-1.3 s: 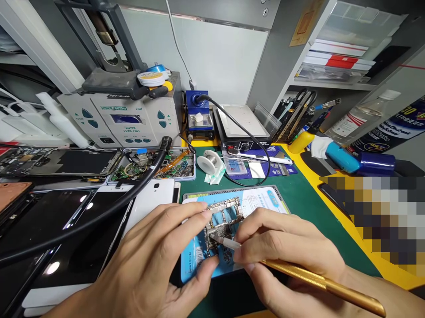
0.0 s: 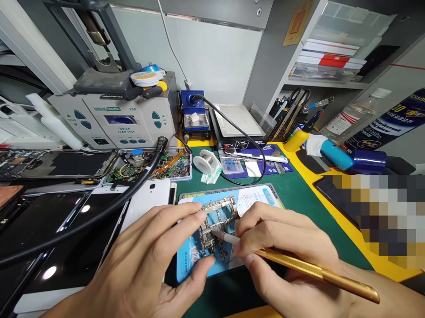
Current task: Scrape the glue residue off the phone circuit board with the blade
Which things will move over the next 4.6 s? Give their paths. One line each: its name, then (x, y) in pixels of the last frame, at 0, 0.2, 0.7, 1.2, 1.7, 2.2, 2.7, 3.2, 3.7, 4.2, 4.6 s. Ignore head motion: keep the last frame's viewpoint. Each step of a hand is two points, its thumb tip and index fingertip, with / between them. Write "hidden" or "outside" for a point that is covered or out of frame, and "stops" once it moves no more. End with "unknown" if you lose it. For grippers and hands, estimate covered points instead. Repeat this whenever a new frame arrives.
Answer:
gold-handled scraper knife: (289, 261) (289, 262) (286, 280) (282, 278) (284, 281) (283, 280) (289, 266) (287, 272) (280, 281) (271, 284) (277, 282)
right hand: (251, 254)/(241, 272) (252, 254)/(244, 272) (248, 261)/(235, 279) (244, 265)/(232, 278) (242, 266)/(234, 282) (240, 266)/(229, 277) (235, 264)/(241, 268) (234, 255)/(238, 262) (236, 259)/(234, 270) (236, 269)/(241, 285) (236, 267)/(241, 283)

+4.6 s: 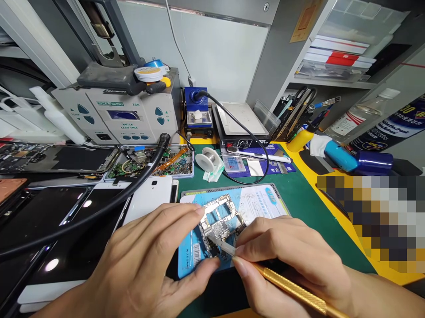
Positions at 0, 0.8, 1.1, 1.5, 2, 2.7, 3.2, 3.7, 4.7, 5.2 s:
gold-handled scraper knife: (280, 282) (280, 282) (280, 284) (278, 286) (280, 201) (269, 216) (269, 210) (269, 206) (276, 199) (276, 199)
left hand: (201, 240)/(200, 216) (212, 259)/(207, 225) (217, 269)/(209, 230) (200, 242)/(199, 216) (198, 241)/(199, 217) (197, 240)/(199, 216) (196, 242)/(198, 215) (196, 244)/(198, 217) (200, 246)/(199, 220) (195, 238)/(199, 215)
right hand: (238, 265)/(244, 281) (239, 263)/(243, 279) (238, 266)/(242, 279) (234, 280)/(249, 289) (245, 210)/(251, 213) (241, 240)/(244, 238) (243, 232)/(245, 228) (250, 225)/(246, 219) (257, 219)/(254, 213) (255, 216)/(256, 212)

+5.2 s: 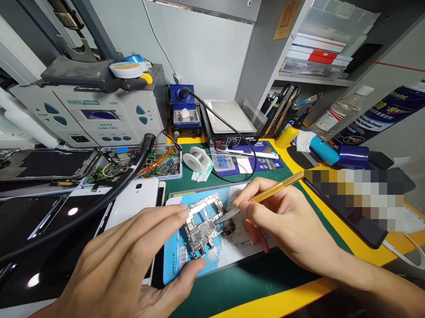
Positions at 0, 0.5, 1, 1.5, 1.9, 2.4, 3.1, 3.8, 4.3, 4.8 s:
gold-handled scraper knife: (261, 196) (264, 195) (287, 267) (277, 266) (276, 260) (263, 205) (260, 205) (258, 205) (256, 204) (260, 199)
left hand: (182, 242)/(184, 217) (182, 242)/(185, 218) (184, 241)/(183, 211) (184, 240)/(185, 210) (183, 242)/(183, 213) (201, 264)/(192, 218) (188, 246)/(190, 210) (193, 251)/(191, 214) (184, 244)/(186, 210) (181, 241)/(189, 217)
right hand: (241, 215)/(243, 210) (232, 206)/(242, 209) (241, 242)/(236, 250) (241, 244)/(229, 249) (236, 240)/(226, 243) (230, 203)/(240, 220) (229, 204)/(238, 220) (224, 206)/(234, 221) (224, 207)/(234, 221) (233, 207)/(243, 211)

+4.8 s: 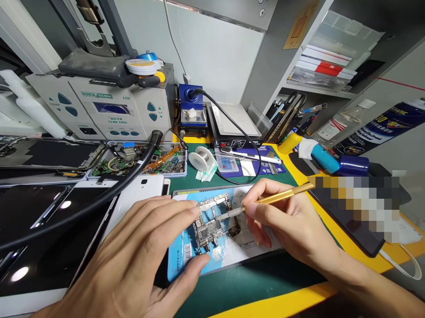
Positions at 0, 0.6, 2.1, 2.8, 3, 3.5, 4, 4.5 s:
gold-handled scraper knife: (267, 201) (265, 201) (262, 205) (262, 207) (262, 207) (257, 211) (256, 214) (254, 217)
left hand: (186, 238)/(197, 214) (186, 237)/(199, 215) (189, 238)/(198, 216) (191, 239)/(200, 217) (191, 239)/(202, 215) (190, 241)/(201, 215) (202, 256)/(206, 222) (196, 250)/(204, 217)
right hand: (240, 207)/(250, 212) (237, 206)/(247, 214) (231, 221)/(245, 223) (229, 224)/(245, 224) (225, 224)/(244, 223) (221, 228)/(233, 227) (219, 239)/(234, 231) (219, 246)/(235, 235)

